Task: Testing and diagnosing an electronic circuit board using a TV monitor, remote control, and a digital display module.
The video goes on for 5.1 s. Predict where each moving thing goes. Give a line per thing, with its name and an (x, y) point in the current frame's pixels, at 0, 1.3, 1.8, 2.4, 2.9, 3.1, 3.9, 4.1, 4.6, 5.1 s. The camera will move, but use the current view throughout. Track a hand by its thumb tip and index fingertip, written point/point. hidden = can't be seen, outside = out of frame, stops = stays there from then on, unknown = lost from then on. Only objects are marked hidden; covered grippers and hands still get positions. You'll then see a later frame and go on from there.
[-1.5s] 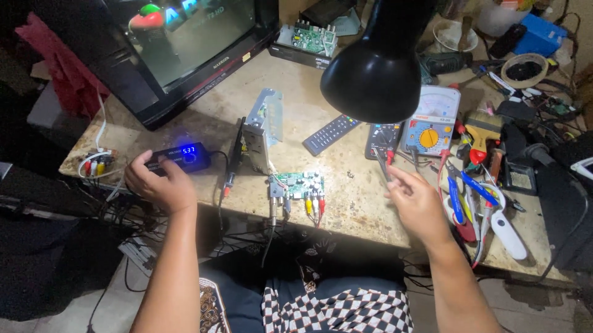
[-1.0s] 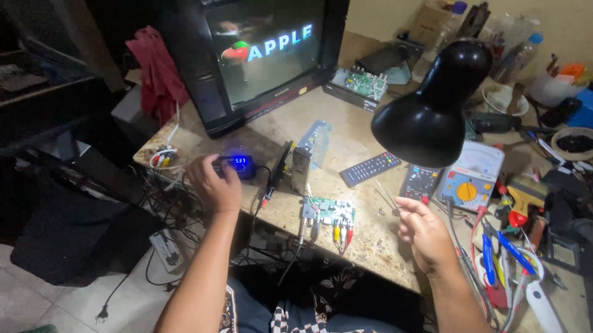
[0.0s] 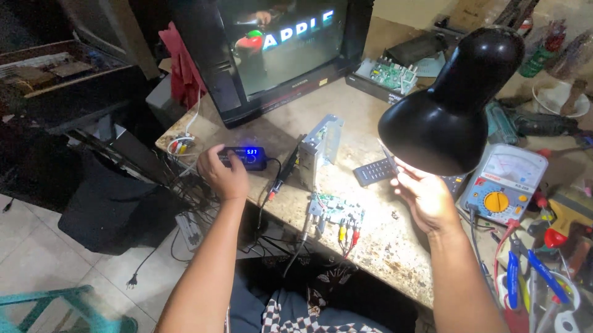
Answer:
right hand: (396, 176)/(397, 156) (388, 176)/(394, 159) (385, 181)/(382, 173) (387, 183)/(381, 178) (391, 183)/(387, 187) (388, 178)/(385, 183) (383, 175)/(382, 175) (384, 176)/(381, 178) (386, 174)/(383, 174) (389, 175)/(386, 173)

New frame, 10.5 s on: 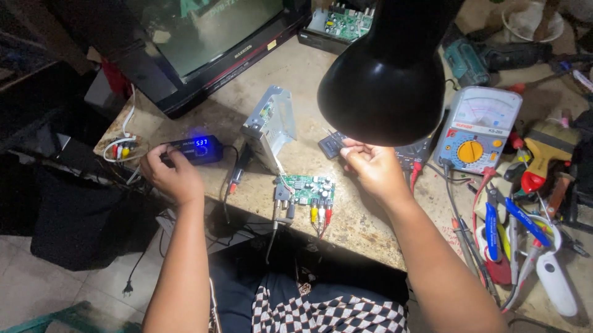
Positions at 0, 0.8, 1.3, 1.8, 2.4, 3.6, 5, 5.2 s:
metal tweezers: (338, 141) (338, 141) (335, 141) (337, 141) (336, 140) (356, 130) (426, 217) (443, 223)
left hand: (169, 150)/(165, 149) (167, 150)/(168, 146) (165, 151)/(167, 148) (165, 151)/(167, 148) (168, 151)/(168, 147) (166, 149)/(167, 146) (200, 251)/(203, 251) (196, 253)/(201, 254)
right hand: (344, 153)/(343, 143) (344, 154)/(345, 143) (343, 154)/(343, 143) (344, 154)/(345, 143) (345, 154)/(345, 143) (365, 144)/(366, 132) (428, 226)/(431, 216) (437, 228)/(444, 218)

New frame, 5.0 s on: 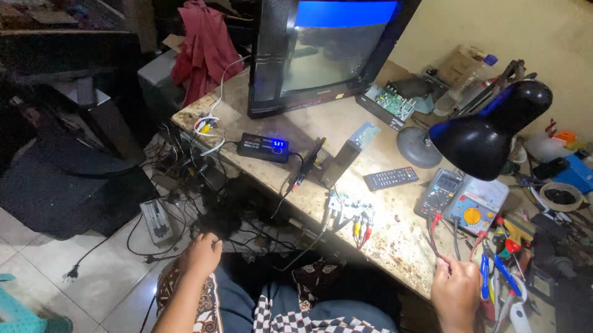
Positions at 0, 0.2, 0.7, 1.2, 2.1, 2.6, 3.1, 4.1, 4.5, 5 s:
metal tweezers: (439, 256) (458, 260) (442, 268) (434, 265) (429, 258) (432, 252) (435, 256) (436, 252) (437, 252) (441, 256)
left hand: (218, 241)/(217, 244) (217, 241)/(216, 245) (216, 242)/(216, 246) (217, 239)/(217, 241) (272, 142)/(260, 126) (265, 144)/(258, 132) (261, 141)/(257, 136) (257, 143)/(251, 136) (259, 144)/(254, 137) (262, 142)/(257, 133)
right hand: (441, 263)/(441, 257) (452, 264)/(459, 257) (437, 255)/(436, 248) (428, 253)/(426, 248) (417, 257)/(419, 249) (413, 239)/(413, 243) (418, 242)/(419, 244) (415, 240)/(420, 246) (419, 239)/(423, 245) (427, 241)/(419, 246)

